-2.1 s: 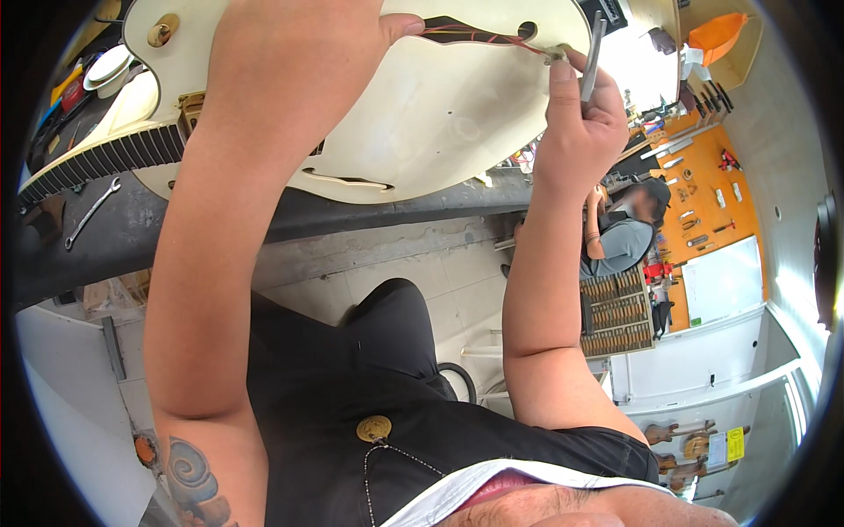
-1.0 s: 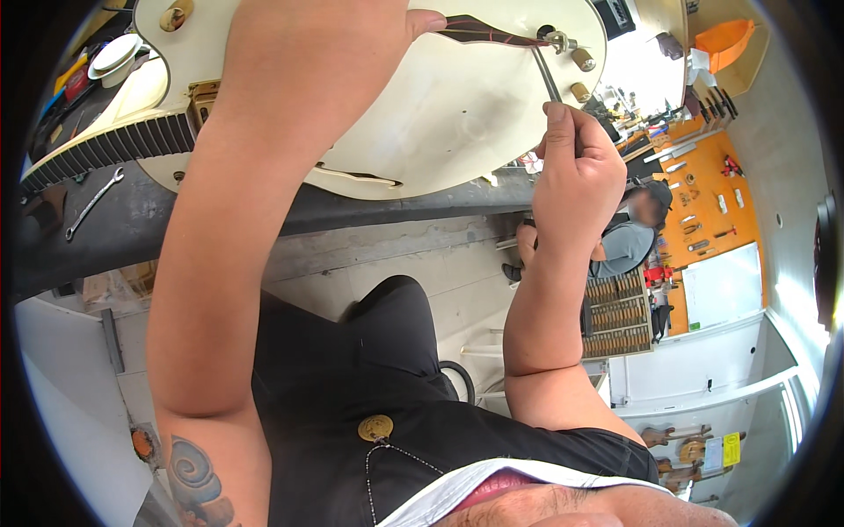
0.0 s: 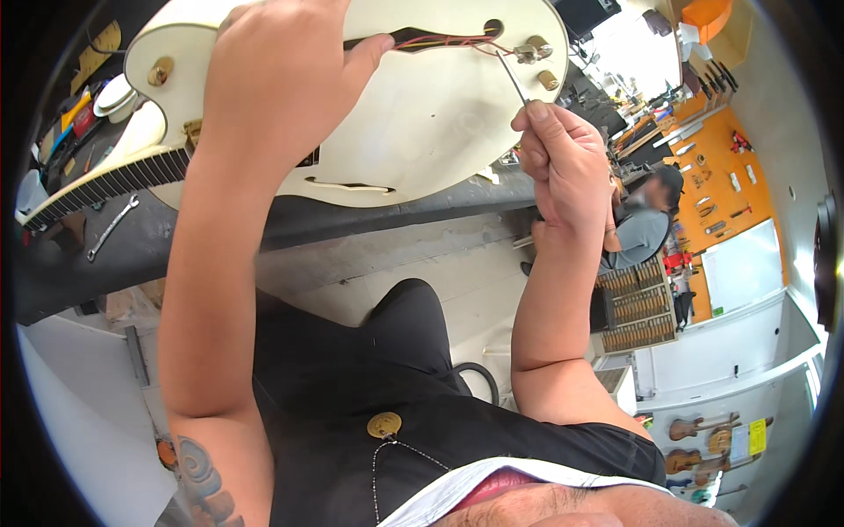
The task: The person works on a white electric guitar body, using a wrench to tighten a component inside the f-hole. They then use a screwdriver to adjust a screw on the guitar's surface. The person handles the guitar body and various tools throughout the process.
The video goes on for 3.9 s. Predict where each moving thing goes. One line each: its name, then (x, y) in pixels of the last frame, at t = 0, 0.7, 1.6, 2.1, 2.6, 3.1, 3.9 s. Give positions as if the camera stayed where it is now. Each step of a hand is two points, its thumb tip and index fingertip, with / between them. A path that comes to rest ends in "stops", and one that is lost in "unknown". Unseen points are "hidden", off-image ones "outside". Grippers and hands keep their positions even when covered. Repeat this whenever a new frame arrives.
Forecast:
metal tweezers: (517, 88) (499, 93) (470, 41) (469, 43) (474, 40) (450, 46) (456, 43)
metal potentiometer with red wires: (525, 53) (491, 37) stops
left hand: (375, 31)/outside (383, 11)/outside (384, 22)/outside (378, 20)/outside (372, 23)/outside (377, 23)/outside (381, 18)/outside
right hand: (535, 104)/(516, 123) (518, 115)/(513, 130) (501, 43)/(526, 62) (498, 50)/(505, 60) (510, 41)/(531, 57) (487, 37)/(505, 38) (483, 41)/(495, 46)

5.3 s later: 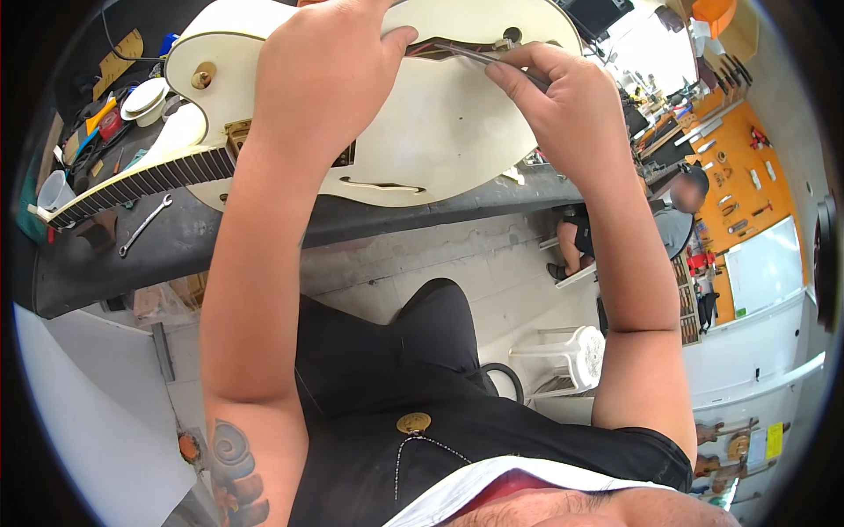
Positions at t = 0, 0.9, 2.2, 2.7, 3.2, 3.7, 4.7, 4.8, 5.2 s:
white hollow-body electric guitar: (389, 121) (394, 123) (415, 119) (409, 115) (406, 115) (401, 119) (392, 128) stops
metal tweezers: (485, 59) (484, 70) (483, 67) (486, 66) (488, 62) (480, 50) (465, 52) stops
left hand: (409, 31)/outside (414, 28)/outside (445, 42)/outside (445, 41)/(452, 35) (417, 37)/outside (409, 63)/outside (407, 74)/outside (404, 63)/outside (414, 76)/outside
right hand: (496, 70)/(509, 63) (495, 85)/(503, 72) (490, 80)/(499, 73) (490, 75)/(495, 66) (503, 77)/(510, 68) (523, 58)/(537, 70) (495, 52)/(509, 48) (494, 52)/(518, 56) (495, 47)/(523, 56)

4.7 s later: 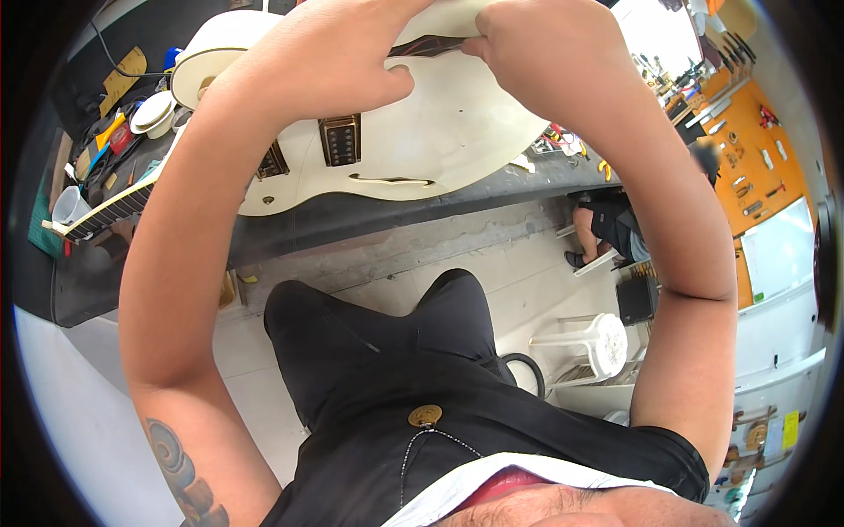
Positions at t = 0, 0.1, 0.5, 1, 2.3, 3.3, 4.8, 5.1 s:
white hollow-body electric guitar: (389, 125) (387, 126) (390, 125) (389, 124) (389, 123) (390, 124) (408, 110) (401, 115)
metal tweezers: (454, 46) (453, 46) (453, 43) (455, 42) (458, 46) (453, 46) (503, 103) (482, 54)
left hand: (397, 73)/outside (394, 62)/outside (404, 75)/outside (387, 60)/outside (384, 61)/outside (384, 63)/outside (390, 60)/(400, 36) (378, 69)/(377, 39)
right hand: (482, 43)/(496, 38) (482, 44)/(507, 45) (484, 39)/(513, 45) (484, 38)/(511, 44) (499, 47)/(528, 51) (481, 43)/(503, 47) (524, 118)/(518, 120) (509, 60)/(530, 67)

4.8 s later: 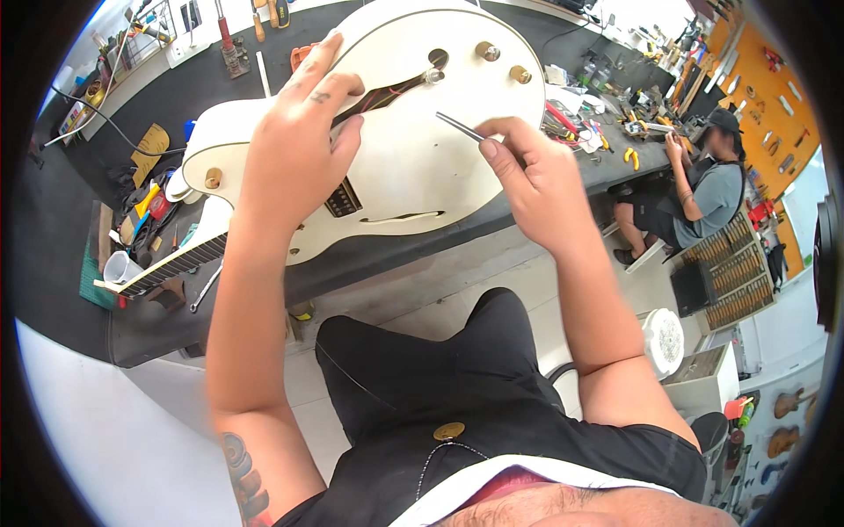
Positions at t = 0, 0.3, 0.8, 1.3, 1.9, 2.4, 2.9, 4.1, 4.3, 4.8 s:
white hollow-body electric guitar: (380, 161) (375, 166) (370, 175) (368, 187) (364, 190) (360, 188) (360, 193) (369, 172) stops
metal tweezers: (467, 130) (430, 90) (406, 95) (402, 93) (395, 98) (407, 97) (412, 102) (396, 113) (398, 110) (411, 112)
left hand: (354, 120)/(354, 97) (346, 130)/(334, 106) (348, 138)/(333, 109) (351, 141)/(331, 119) (353, 138)/(333, 121) (351, 136)/(329, 119) (352, 140)/(330, 122) (343, 113)/(344, 110) stops
right hand: (487, 140)/(488, 141) (455, 89)/(480, 87) (425, 95)/(451, 85) (424, 90)/(462, 76) (406, 95)/(452, 84) (402, 105)/(442, 84) (436, 101)/(461, 99) (403, 130)/(426, 151) (416, 140)/(413, 146) (439, 143)/(435, 141)

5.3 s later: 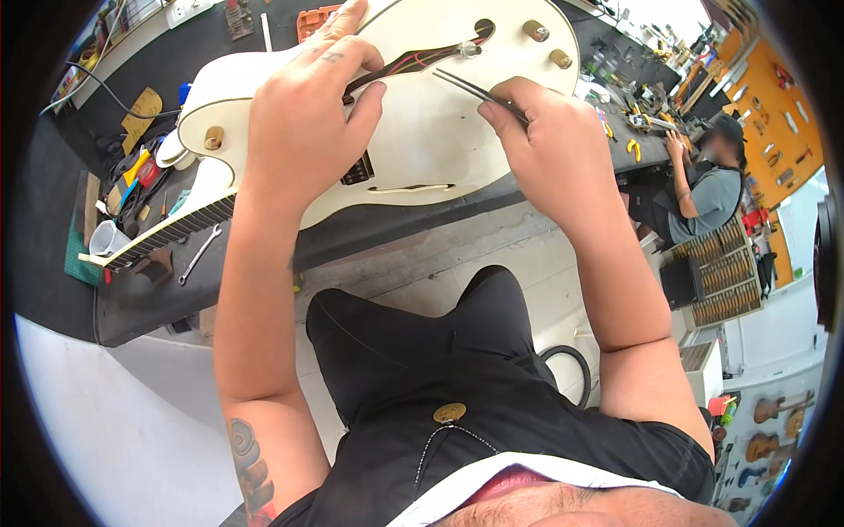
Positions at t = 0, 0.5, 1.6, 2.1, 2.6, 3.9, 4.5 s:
white hollow-body electric guitar: (393, 134) (393, 136) (397, 135) (398, 136) (398, 132) (406, 126) (410, 118)
metal tweezers: (475, 90) (496, 35) (505, 62) (529, 116) (527, 106) (515, 233) (491, 223)
metal potentiometer with red wires: (468, 49) (465, 49) (479, 65) (499, 106) (500, 96) (481, 76) (481, 76)
left hand: (372, 82)/(366, 65) (373, 89)/(361, 70) (376, 82)/(369, 60) (371, 86)/(362, 67) (369, 87)/(363, 67) (350, 41)/(346, 5) (476, 259)/(472, 227)
right hand: (492, 106)/(510, 112) (464, 68)/(497, 66) (471, 80)/(493, 59) (489, 113)/(513, 95) (487, 107)/(514, 90) (513, 233)/(505, 231) (486, 244)/(486, 233)

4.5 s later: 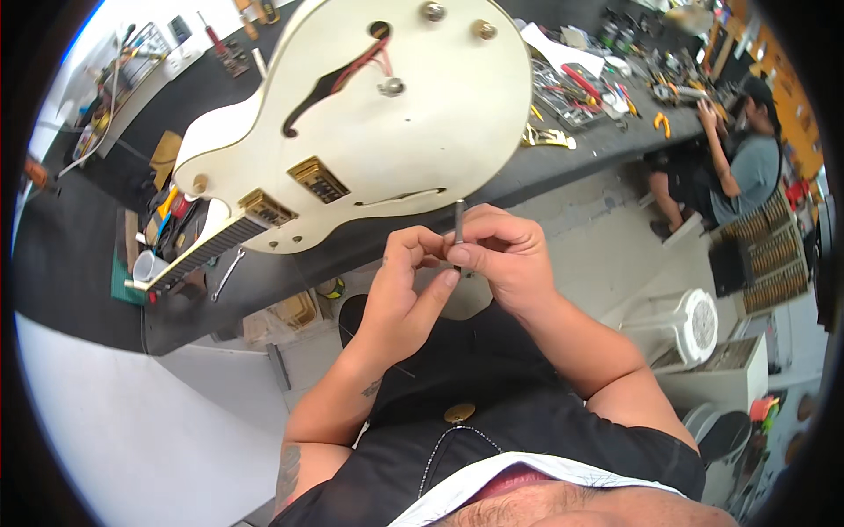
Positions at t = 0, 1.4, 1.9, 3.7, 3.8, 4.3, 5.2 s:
metal tweezers: (459, 232) (315, 94) (340, 85) (344, 82) (354, 75) (349, 78) (347, 84)
left hand: (448, 270)/(439, 238) (300, 104)/(295, 125) (318, 95)/(306, 113) (334, 90)/(319, 110) (340, 86)/(323, 109) (340, 87)/(324, 102) (343, 92)/(350, 121)
right hand: (452, 255)/(451, 243) outside outside outside outside outside outside

